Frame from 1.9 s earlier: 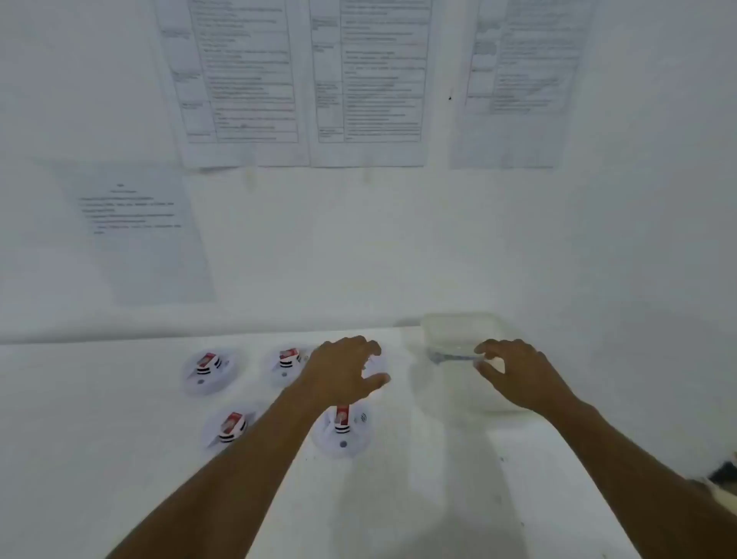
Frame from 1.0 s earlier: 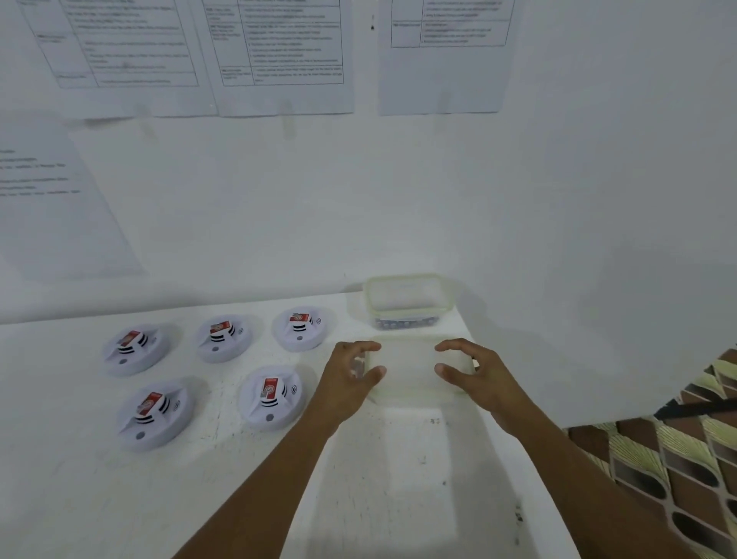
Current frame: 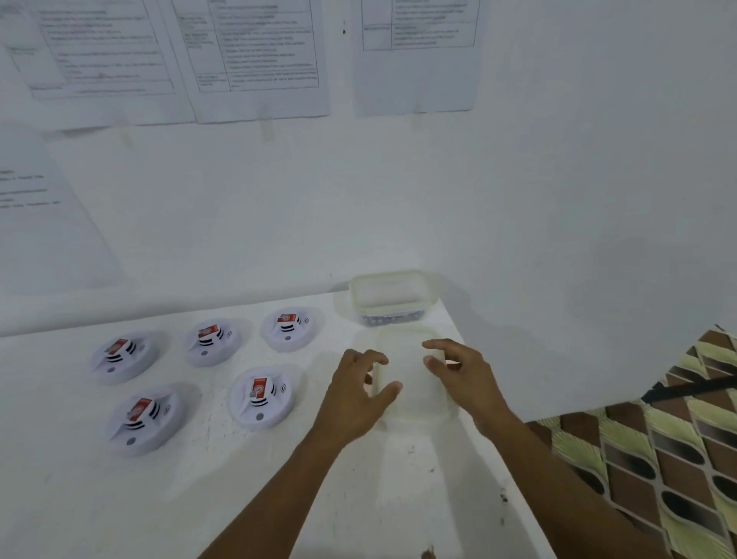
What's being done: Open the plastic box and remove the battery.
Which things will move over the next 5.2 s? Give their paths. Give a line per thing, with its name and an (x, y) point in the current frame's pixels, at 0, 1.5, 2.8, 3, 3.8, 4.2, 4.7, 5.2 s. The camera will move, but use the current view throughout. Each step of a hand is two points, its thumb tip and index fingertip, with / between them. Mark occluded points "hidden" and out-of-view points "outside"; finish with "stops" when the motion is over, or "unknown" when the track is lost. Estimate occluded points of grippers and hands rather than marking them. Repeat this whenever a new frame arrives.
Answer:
empty clear plastic box: (412, 383) (402, 375) (398, 376) (398, 376) (402, 368) (345, 336) (418, 371) (412, 369)
clear lid with green rim: (412, 369) (401, 360) (391, 331) (392, 338) (478, 350) (461, 362) (417, 388) (411, 392)
left hand: (401, 379)/(391, 361) (366, 361)/(364, 341) (351, 324)/(358, 309) (357, 339)/(359, 316) (391, 406)/(368, 335) (341, 368)/(306, 304) (405, 403)/(376, 332) (398, 396)/(361, 331)
right hand: (429, 356)/(422, 344) (426, 363)/(427, 346) (433, 321)/(428, 319) (423, 334)/(420, 318) (520, 349)/(518, 326) (494, 358)/(497, 335) (473, 350)/(461, 351) (460, 344)/(455, 343)

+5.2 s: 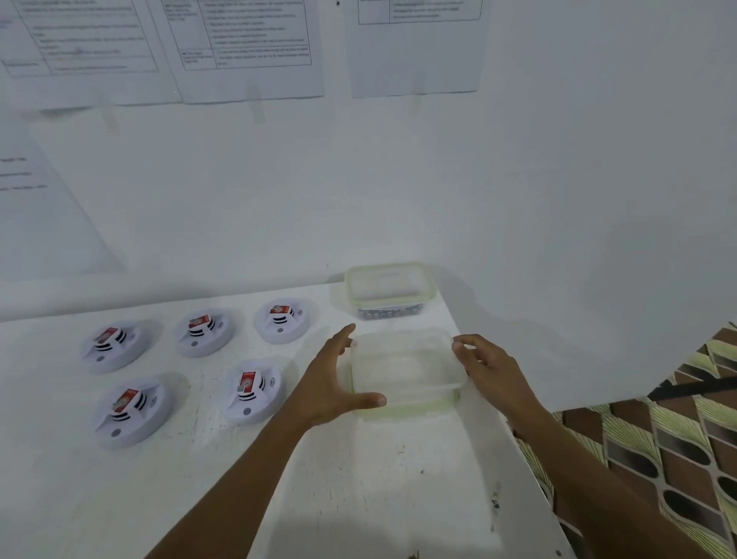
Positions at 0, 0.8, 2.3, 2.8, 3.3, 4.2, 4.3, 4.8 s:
clear box of batteries: (390, 301) (388, 295) (381, 299) (376, 296) (389, 303) stops
clear lid with green rim: (390, 282) (386, 275) (380, 282) (374, 280) (387, 284) (383, 260) (386, 274) (410, 274)
left hand: (388, 395)/(353, 326) (361, 288)/(356, 275) (370, 295)/(370, 273) (364, 291)/(342, 266) (358, 290)/(344, 277) (336, 257)/(343, 256) (342, 274)/(343, 256) (347, 278)/(341, 259)
right hand: (456, 342)/(452, 341) (418, 281)/(412, 273) (394, 292)/(389, 280) (392, 289)/(395, 279) (405, 285)/(414, 272) (429, 241)/(417, 249) (418, 268)/(415, 257) (443, 268)/(445, 260)

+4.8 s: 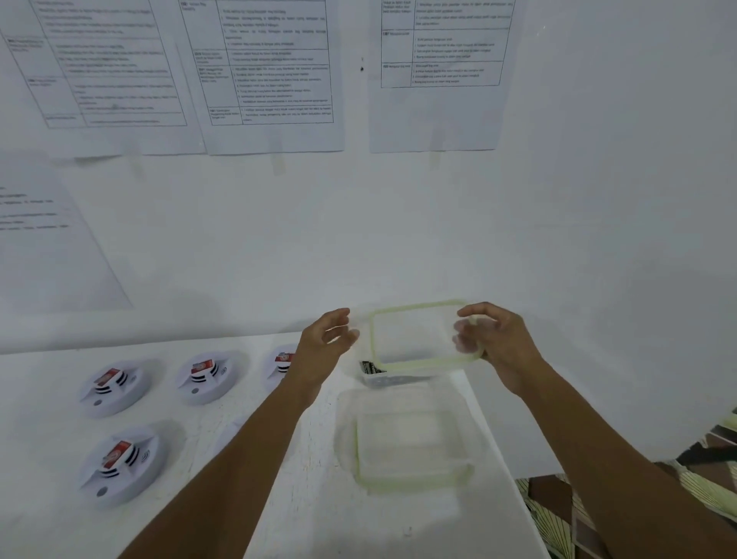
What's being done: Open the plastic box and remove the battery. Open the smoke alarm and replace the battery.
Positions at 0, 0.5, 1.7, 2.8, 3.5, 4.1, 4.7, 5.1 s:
empty clear plastic box: (410, 435) (410, 435) (410, 435) (414, 431) (407, 408) stops
clear lid with green rim: (413, 455) (413, 455) (413, 455) (413, 455) (408, 422) stops
clear box of batteries: (397, 365) (388, 353) (392, 353) (393, 345) stops
clear lid with green rim: (424, 335) (485, 325) (392, 359) stops
round white smoke alarm: (234, 438) (234, 438) (234, 438) (234, 438) (234, 438) (245, 447) (258, 448) (277, 443)
left hand: (357, 332)/(352, 311) (380, 374)/(361, 322) (377, 361)/(348, 329) (393, 461)/(368, 395) (388, 428)/(358, 373) (255, 490)/(232, 422) (240, 486)/(235, 408) (254, 501)/(243, 414)
right hand: (458, 327)/(460, 318) (518, 317)/(522, 309) (432, 346)/(428, 333) (454, 422)/(449, 401) (442, 408)/(440, 381) (335, 451)/(327, 422) (269, 473)/(273, 431) (282, 462)/(306, 414)

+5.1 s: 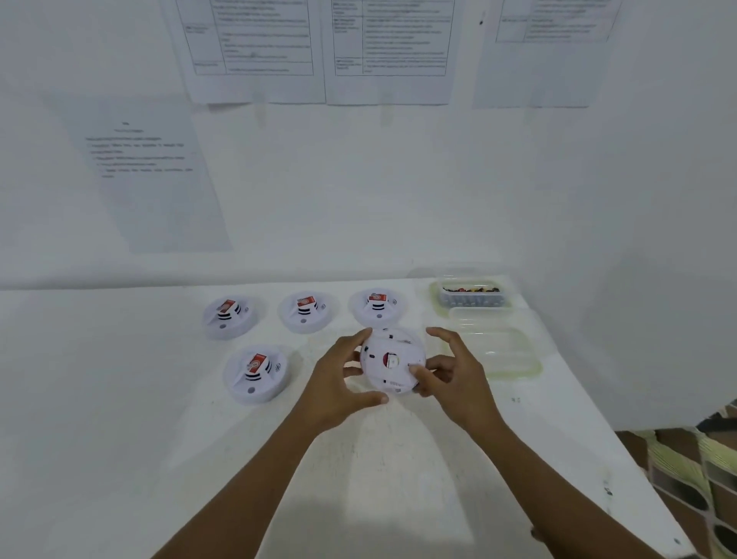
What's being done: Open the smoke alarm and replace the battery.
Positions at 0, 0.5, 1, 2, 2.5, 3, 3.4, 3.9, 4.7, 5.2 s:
round white smoke alarm: (393, 360) (390, 360) (381, 349) (367, 348) (363, 345) (341, 345) (336, 343) (365, 342) (382, 341) (382, 337)
white mounting plate: (393, 361) (390, 359) (382, 347) (371, 346) (366, 341) (378, 343) (387, 373) (393, 382) stops
red battery: hidden hidden hidden hidden hidden (335, 327) (330, 325) (359, 324) (388, 319) (386, 317)
red battery: hidden hidden hidden hidden hidden (339, 335) (334, 334) (363, 333) (392, 326) (390, 325)
left hand: (392, 396)/(372, 331) (382, 394)/(373, 329) (374, 385)/(367, 316) (374, 382)/(366, 321) (370, 378)/(359, 317) (353, 378)/(336, 318) (344, 378)/(322, 304) (368, 377)/(351, 308) (396, 375)/(384, 306) (394, 369)/(384, 306)
right hand: (411, 368)/(425, 333) (401, 362)/(408, 333) (395, 352)/(401, 331) (359, 363)/(378, 323) (359, 360)/(365, 315) (384, 342)/(388, 301) (392, 362)/(383, 330) (384, 343)/(390, 316) (370, 321)/(393, 292) (380, 324)/(390, 298)

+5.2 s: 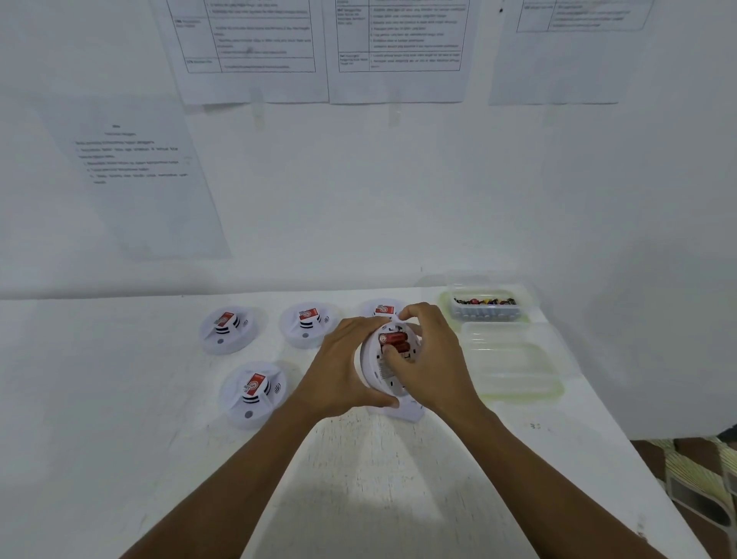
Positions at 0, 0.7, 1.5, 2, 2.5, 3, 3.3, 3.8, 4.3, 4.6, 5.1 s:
round white smoke alarm: (389, 358) (427, 346) (425, 349) (423, 352) (422, 347) (431, 336) (431, 328) (435, 311) (435, 309) (441, 309) (433, 315)
red battery: (394, 338) (501, 355) hidden hidden hidden (477, 363) stops
red battery: (398, 347) (428, 336) (426, 337) (426, 341) (429, 333) (498, 358) (485, 365) stops
blue battery: hidden hidden hidden hidden hidden hidden hidden hidden (480, 291) (464, 283) (434, 307)
left hand: (403, 397)/(391, 325) (436, 389)/(416, 303) (432, 378)/(411, 324) (442, 377)/(413, 316) (442, 381)/(416, 313) (443, 378)/(420, 305) (444, 365)/(421, 296) (450, 343)/(425, 284) (448, 340)/(424, 285) (455, 343)/(432, 281) (453, 340)/(427, 286)
right hand: (388, 345)/(398, 317) (494, 345)/(494, 342) (454, 339)/(445, 338) (441, 340)/(439, 338) (440, 323)/(449, 326) (494, 349)/(500, 343) (492, 341)/(493, 337) (478, 299)/(474, 293) (479, 281)/(484, 280) (471, 275)/(476, 274) (450, 304)/(447, 303)

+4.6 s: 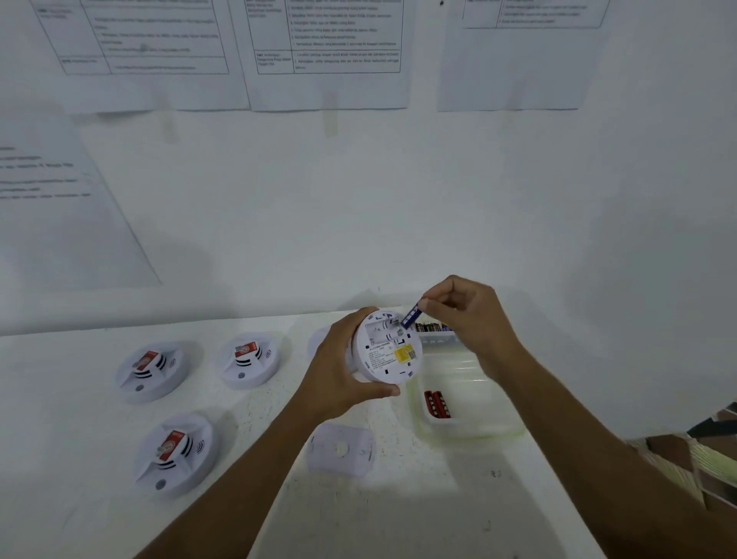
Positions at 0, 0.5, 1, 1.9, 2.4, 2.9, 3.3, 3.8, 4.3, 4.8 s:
round white smoke alarm: (387, 347) (374, 359) (382, 354) (384, 343) (378, 356) (364, 385) (340, 392) (269, 411) (263, 413) (306, 411)
white mounting plate: (341, 449) (341, 449) (341, 449) (341, 449) (341, 449) (341, 449) (341, 449) (335, 446) (358, 423) (320, 397)
blue battery: (412, 316) (377, 347) (380, 344) (382, 333) (375, 347) (364, 369) (341, 380) (269, 398) (263, 402) hidden
black battery: hidden hidden hidden (443, 312) (378, 335) (365, 357) (339, 367) (265, 386) (259, 390) hidden
left hand: (402, 388)/(378, 314) (395, 391)/(370, 322) (395, 398)/(372, 320) (397, 376)/(374, 314) (400, 400)/(375, 324) (386, 424)/(357, 341) (361, 434)/(334, 347) (286, 455)/(258, 371) (284, 456)/(253, 379) (328, 460)/(301, 370)
right hand: (420, 306)/(426, 305) (395, 343)/(392, 342) (436, 316)/(425, 308) (446, 306)/(446, 300) (384, 333)/(382, 327) (351, 365)/(382, 322) (361, 358)/(374, 338) (329, 479)/(324, 412) (362, 415)/(365, 377) (320, 406)/(327, 389)

